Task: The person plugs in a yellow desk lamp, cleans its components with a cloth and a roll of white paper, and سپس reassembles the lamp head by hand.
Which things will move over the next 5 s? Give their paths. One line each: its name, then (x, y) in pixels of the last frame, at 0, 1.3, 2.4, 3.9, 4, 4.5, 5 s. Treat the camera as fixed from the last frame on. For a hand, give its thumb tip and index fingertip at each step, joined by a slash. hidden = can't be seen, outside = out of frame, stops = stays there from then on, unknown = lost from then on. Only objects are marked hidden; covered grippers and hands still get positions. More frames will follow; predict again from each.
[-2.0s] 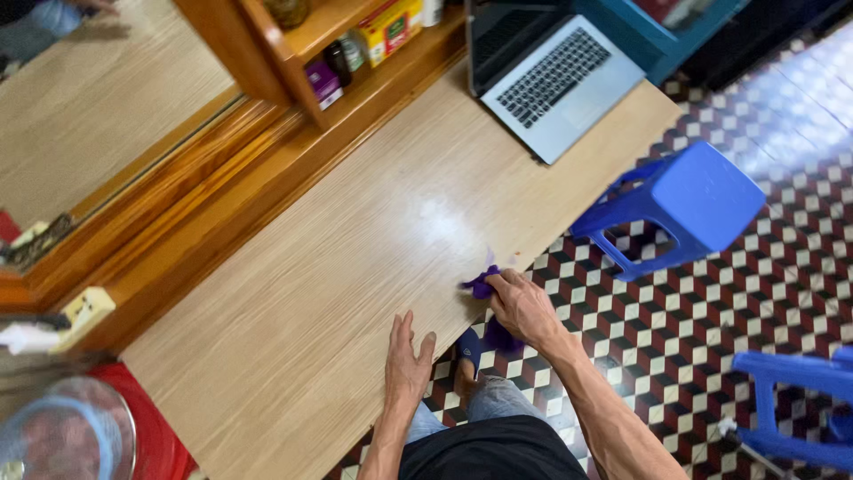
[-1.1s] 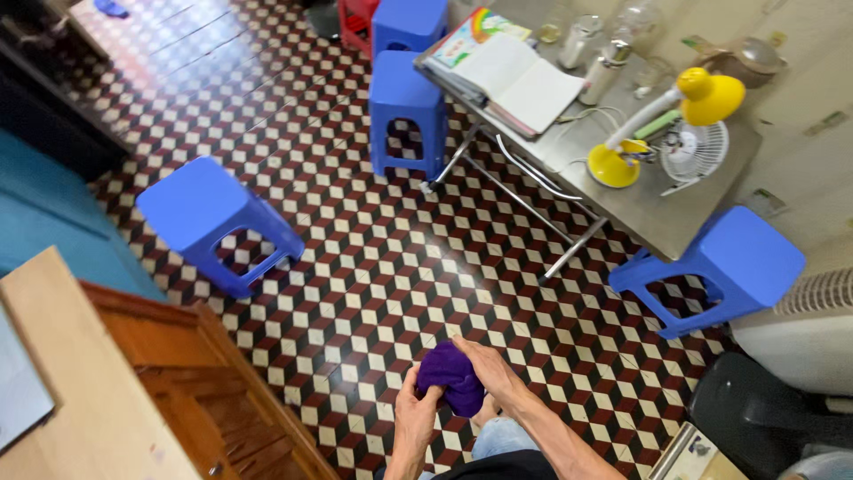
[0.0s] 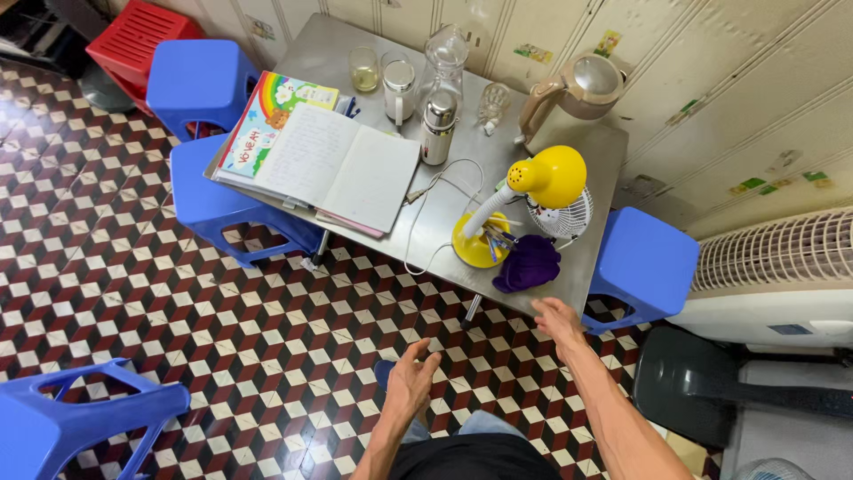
yellow desk lamp: (513, 207) (414, 288) outside outside hidden outside hidden
left hand: (435, 355)/(425, 338) (415, 312)/(404, 296) outside outside unknown
right hand: (534, 302)/(541, 301) (488, 284)/(483, 290) outside unknown

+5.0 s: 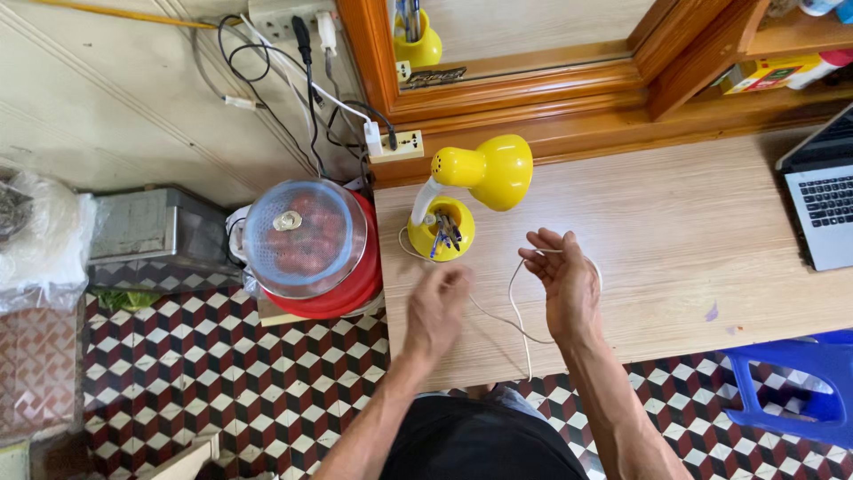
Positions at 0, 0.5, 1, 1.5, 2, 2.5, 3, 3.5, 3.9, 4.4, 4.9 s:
left hand: (468, 278)/(462, 269) (564, 369)/(552, 325) (570, 334)/(563, 336) (378, 241)/(385, 243) (398, 332)/(432, 323) (259, 231)/(286, 220) (419, 315)/(397, 272) (276, 329)/(268, 303) (260, 101)/(280, 110) (285, 56)/(308, 83) (291, 50)/(312, 71)
right hand: (573, 237)/(542, 233) (576, 241)/(544, 234) (555, 235)/(539, 245) (485, 330)/(484, 362) (372, 187)/(341, 206) (498, 356)/(498, 371) (444, 247)/(423, 264) (369, 273)/(359, 285) (327, 190)/(337, 184) (283, 98)/(283, 65) (281, 82)/(279, 54)

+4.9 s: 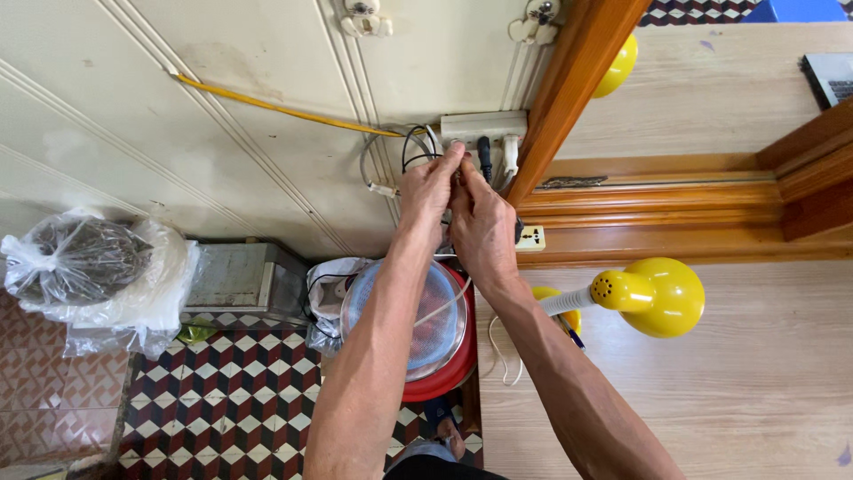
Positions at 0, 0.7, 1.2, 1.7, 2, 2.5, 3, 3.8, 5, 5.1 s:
yellow desk lamp: (613, 299) (592, 303) (591, 303) (669, 283) (678, 281) (701, 271) (729, 279) (724, 282) (700, 275) (700, 275)
left hand: (459, 145)/(467, 161) (531, 354)/(512, 333) (545, 313)/(537, 291) (622, 287)/(613, 274) (618, 284)/(619, 266) (686, 278)/(678, 229) (792, 256)/(740, 245) (777, 276)/(726, 259) (615, 320)/(599, 311) (570, 354)/(560, 352)
right hand: (461, 185)/(461, 156) (566, 323)/(572, 305) (564, 314)/(566, 302) (640, 303)/(627, 292) (625, 288)/(623, 280) (622, 278)/(630, 259) (625, 274)/(640, 248) (642, 277)/(634, 272) (664, 341)/(650, 338) (641, 371)/(633, 369)

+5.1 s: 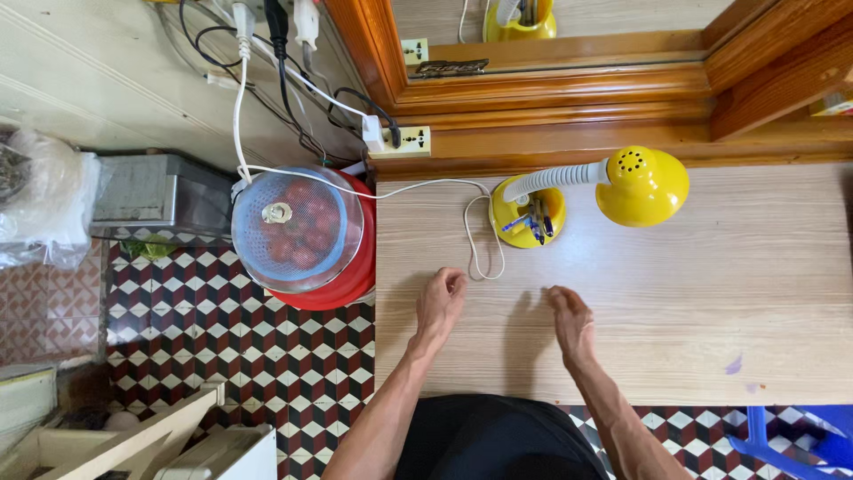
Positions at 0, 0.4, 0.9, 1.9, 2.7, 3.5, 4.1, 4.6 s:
left hand: (466, 278)/(463, 276) (486, 265)/(478, 283) (387, 231)/(377, 227) (487, 418)/(461, 421) outside outside outside outside
right hand: (553, 293)/(552, 290) (505, 331)/(504, 327) (478, 245)/(474, 236) (536, 458)/(500, 447) outside outside outside outside

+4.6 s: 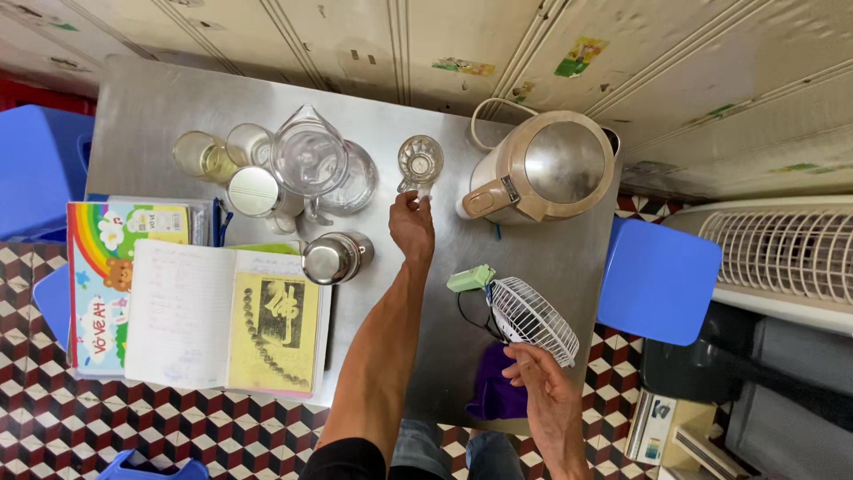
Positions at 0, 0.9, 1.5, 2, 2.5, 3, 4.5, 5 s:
small white fan with green battery pack: (532, 321) (532, 321) (532, 321) (532, 321) (532, 321) (532, 321) (508, 249) (413, 417)
scrap of white paper: (422, 195) (496, 369) (479, 413) (392, 245) (406, 266) stops
left hand: (426, 200)/(415, 197) (466, 322)/(467, 296) (475, 331)/(478, 310) (423, 244)/(408, 230) (406, 180)/(403, 184) (433, 207)/(402, 189) (399, 293)/(393, 282) (436, 399)/(382, 350)
right hand: (523, 355)/(508, 348) (523, 293)/(517, 279) (493, 309)/(484, 296) (539, 340)/(537, 317) (578, 343)/(573, 329) (548, 327)/(594, 293) (520, 244)/(561, 194) (449, 328)/(489, 258)

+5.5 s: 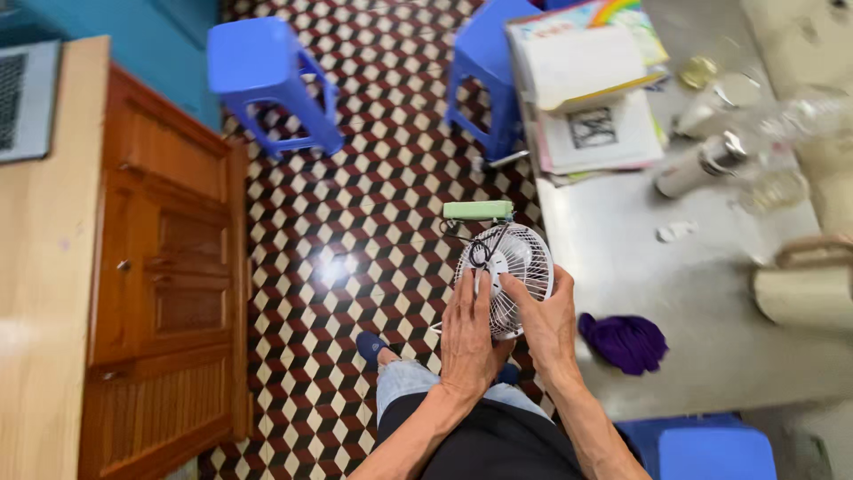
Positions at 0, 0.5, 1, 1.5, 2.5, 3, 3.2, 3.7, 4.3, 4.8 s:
small white fan with green battery pack: (505, 277) (280, 383) outside outside outside outside outside outside outside hidden
left hand: (511, 332)/(481, 275) (336, 408)/(252, 399) outside outside outside outside outside outside outside outside/(16, 236)
right hand: (504, 277)/(541, 266) (267, 392)/(301, 323) (119, 440)/(132, 386) (77, 438)/(89, 405) outside/(57, 459) (71, 417)/(93, 395) (58, 377)/(83, 360) (8, 223)/(32, 220) (14, 106)/(25, 101) (29, 125)/(46, 118)

